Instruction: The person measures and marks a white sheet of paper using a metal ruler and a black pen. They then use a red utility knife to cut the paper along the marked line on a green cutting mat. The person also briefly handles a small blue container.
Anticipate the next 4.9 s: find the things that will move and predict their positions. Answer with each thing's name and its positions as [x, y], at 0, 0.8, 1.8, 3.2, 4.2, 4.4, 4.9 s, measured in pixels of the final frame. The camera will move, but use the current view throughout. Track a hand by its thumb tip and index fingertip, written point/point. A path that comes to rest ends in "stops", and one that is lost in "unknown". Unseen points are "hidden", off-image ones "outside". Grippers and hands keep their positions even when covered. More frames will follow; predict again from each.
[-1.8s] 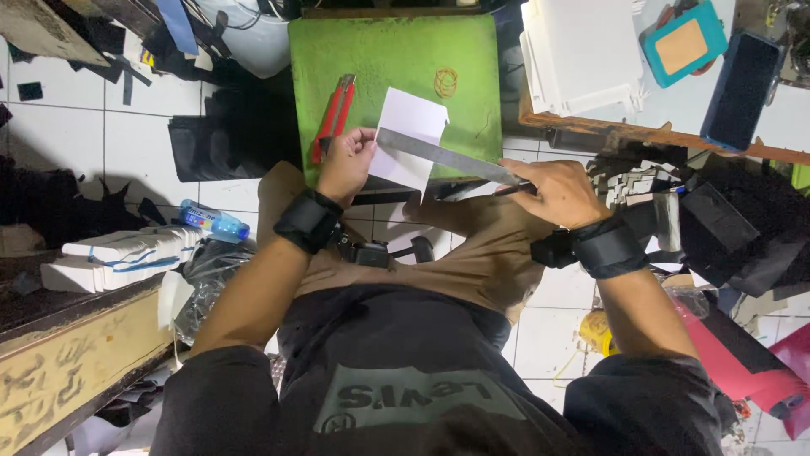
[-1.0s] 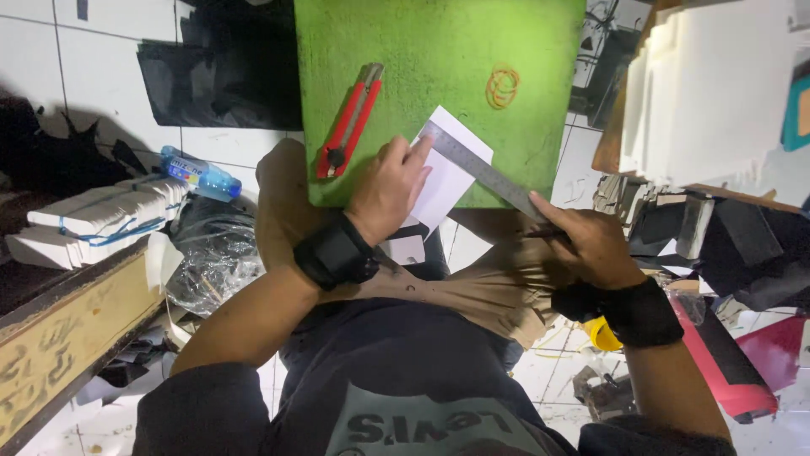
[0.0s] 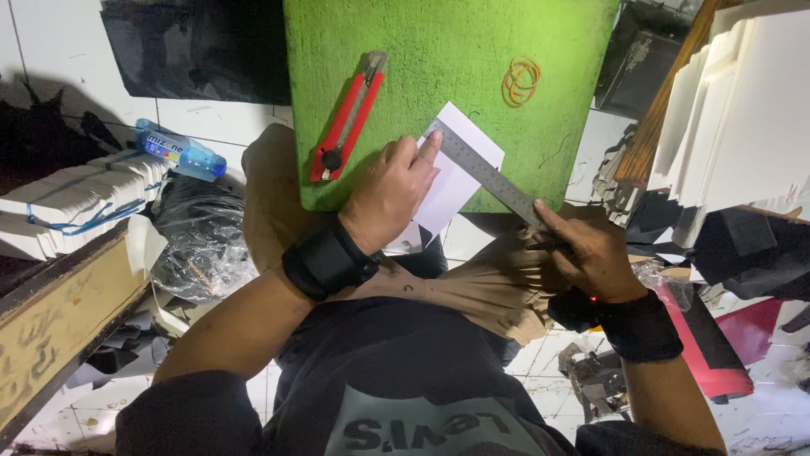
metal ruler: [504, 190] [504, 189] [503, 191] [490, 174] stops
black pen: [547, 246] [545, 245] [545, 244] [563, 173] stops
right hand: [551, 250]/[539, 203] [551, 249]/[539, 202] [548, 250]/[539, 202] [499, 168]/[509, 158] [495, 164]/[500, 155] stops

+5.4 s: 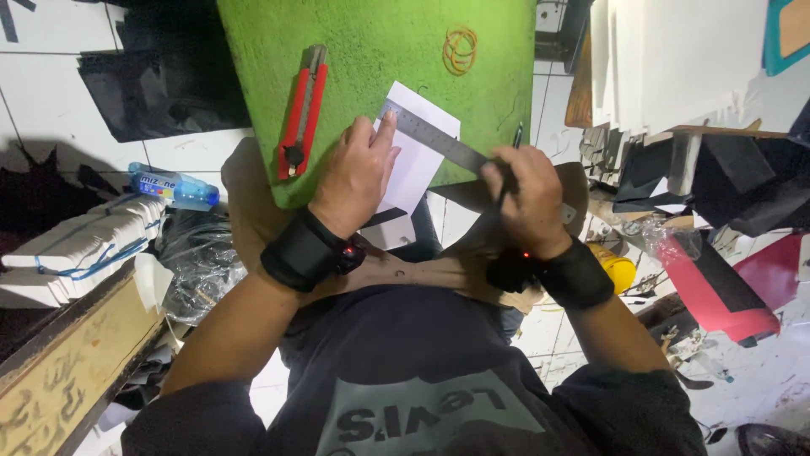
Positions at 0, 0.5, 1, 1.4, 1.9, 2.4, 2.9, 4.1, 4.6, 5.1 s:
white paper sheet: [413, 147] [409, 134] [406, 132] stops
metal ruler: [473, 160] [472, 176] [455, 195] [453, 191] [453, 192] [454, 191] [453, 190] [449, 195] [431, 191] [430, 189]
black pen: [509, 171] [506, 212] [491, 220] [489, 215] [485, 216] [486, 217] [485, 216] [509, 166] [481, 163] [480, 165]
left hand: [399, 154]/[392, 113] [389, 200]/[380, 164] [371, 204]/[372, 172] [368, 200]/[366, 167] stops
right hand: [496, 165]/[497, 148] [493, 209]/[496, 178] [482, 221]/[472, 193] [497, 215]/[472, 186] [494, 213]/[467, 188] [494, 214]/[467, 188] [491, 214]/[468, 188] [463, 168]/[455, 169] [427, 178]/[427, 169] [425, 177]/[425, 168]

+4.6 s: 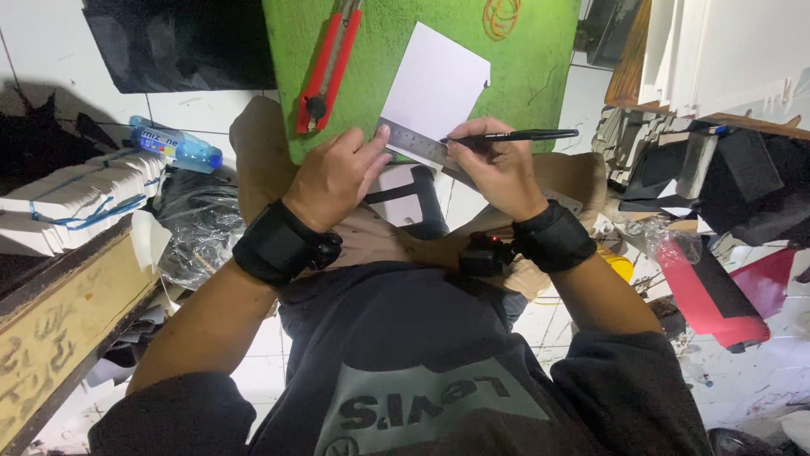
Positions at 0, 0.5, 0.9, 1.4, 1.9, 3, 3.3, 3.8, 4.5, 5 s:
metal ruler: [453, 163] [452, 161] [451, 160] [450, 159] [475, 173] [542, 141] stops
black pen: [511, 136] [510, 138] [509, 138] [508, 135] [519, 165] [667, 185] outside outside outside outside
thin stack of white cards: hidden hidden hidden hidden hidden hidden hidden hidden [809, 81] [772, 7]
left hand: [385, 163]/[387, 128] [386, 161]/[387, 128] [386, 163]/[387, 128] [386, 163]/[387, 128] [385, 165]/[388, 134] [398, 202]/[393, 165] [393, 194]/[388, 159] [398, 205]/[388, 173] [438, 187]/[418, 152] [423, 164]/[405, 130]
right hand: [452, 147]/[453, 137] [451, 146]/[452, 136] [451, 147]/[452, 135] [448, 145]/[450, 136] [511, 169]/[507, 150] [658, 194]/[668, 196] outside outside [695, 159]/outside [692, 79]/outside

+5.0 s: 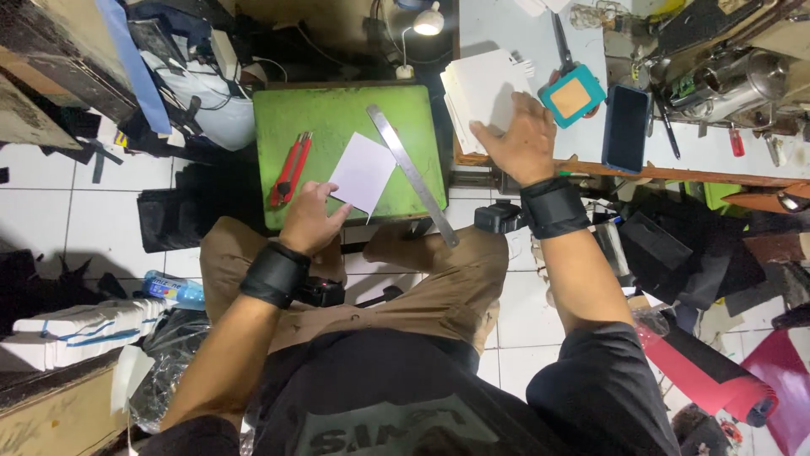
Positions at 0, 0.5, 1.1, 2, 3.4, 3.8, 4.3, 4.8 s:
white paper sheet: [362, 172] [365, 172] [345, 159] hidden hidden hidden hidden hidden
metal ruler: [413, 175] [413, 175] [413, 175] [413, 175] [401, 160] [398, 158] [392, 153] [360, 151]
thin stack of white cards: [489, 94] [493, 89] [417, 138] [343, 182] [349, 188] [345, 186] stops
left hand: [350, 207]/[336, 189] [356, 203]/[324, 180] [317, 184]/[316, 186] [336, 195]/[309, 163] [310, 199]/[311, 183] [309, 196]/[309, 181] [300, 192]/[303, 177] [302, 194]/[307, 177]
right hand: [473, 128]/[516, 96] [481, 128]/[542, 63] [443, 149]/[444, 137] [373, 195]/[370, 166] [424, 189]/[429, 184] [419, 193]/[433, 170] [421, 190]/[434, 167] [408, 182]/[413, 160]

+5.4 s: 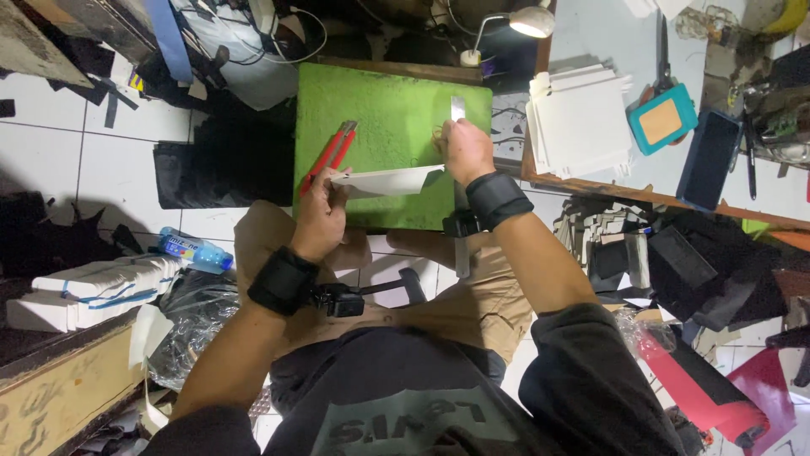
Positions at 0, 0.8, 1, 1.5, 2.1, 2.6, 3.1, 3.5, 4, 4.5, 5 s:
metal ruler: [461, 203] [461, 203] [461, 203] [461, 203] [461, 203] [461, 203] [461, 203] [472, 199] [459, 234] [466, 237] [469, 243]
thin stack of white cards: [386, 182] [375, 182] [376, 174] [376, 160] [398, 179] [393, 197] [391, 191] [361, 171] [373, 164] stops
left hand: [348, 187]/[348, 175] [339, 190]/[339, 179] [338, 186]/[335, 172] [340, 178]/[334, 164] [352, 180]/[321, 142] [376, 205]/[379, 187] [384, 197]/[384, 174] [352, 170]/[354, 157] [363, 164]/[361, 152] stops
right hand: [439, 139]/[446, 140] [437, 144]/[446, 141] [445, 136]/[451, 135] [455, 157]/[454, 153] [434, 182]/[436, 174] [458, 192]/[473, 146] [412, 211]/[416, 188] [439, 242]/[463, 197] [459, 254]/[453, 213] [454, 247]/[456, 230] [452, 249]/[447, 217]

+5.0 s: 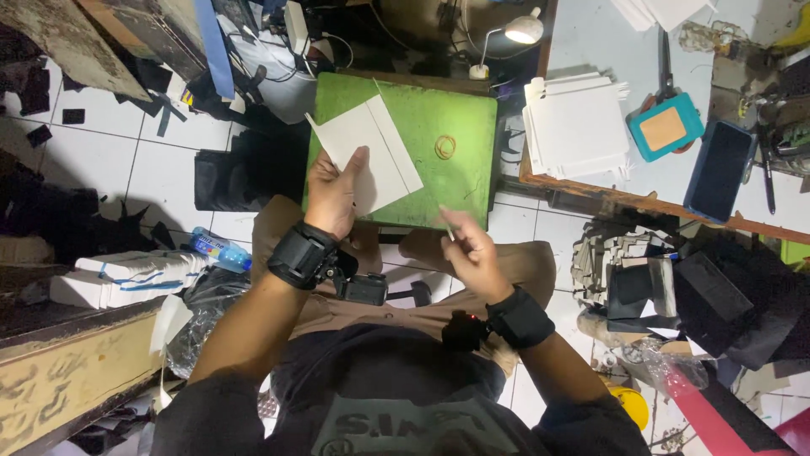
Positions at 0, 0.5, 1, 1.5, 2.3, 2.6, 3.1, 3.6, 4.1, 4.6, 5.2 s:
metal ruler: [448, 222] [452, 221] [452, 222] [451, 221] [445, 155] [418, 179] [420, 184] [465, 150] [453, 149] [445, 141] [445, 141]
thin stack of white cards: [367, 155] [369, 153] [371, 156] [371, 156] [357, 149] [353, 148] [352, 147] [412, 184] [426, 205] [425, 211] [419, 209]
left hand: [363, 152]/[361, 143] [364, 151]/[362, 141] [365, 154]/[364, 141] [363, 154]/[361, 140] [358, 159]/[351, 150] [357, 157]/[352, 151] [354, 156]/[345, 149] [402, 186]/[406, 182] [394, 203]/[406, 193] [380, 206]/[384, 189] [380, 211]/[385, 190]
right hand: [446, 243]/[441, 210] [449, 240]/[445, 208] [449, 238]/[447, 209] [449, 241]/[444, 215] [457, 252]/[452, 223] [452, 253]/[448, 225] [451, 249]/[458, 243] [476, 220]/[478, 186] [465, 208]/[459, 175] [449, 218]/[448, 211] [434, 219]/[434, 207]

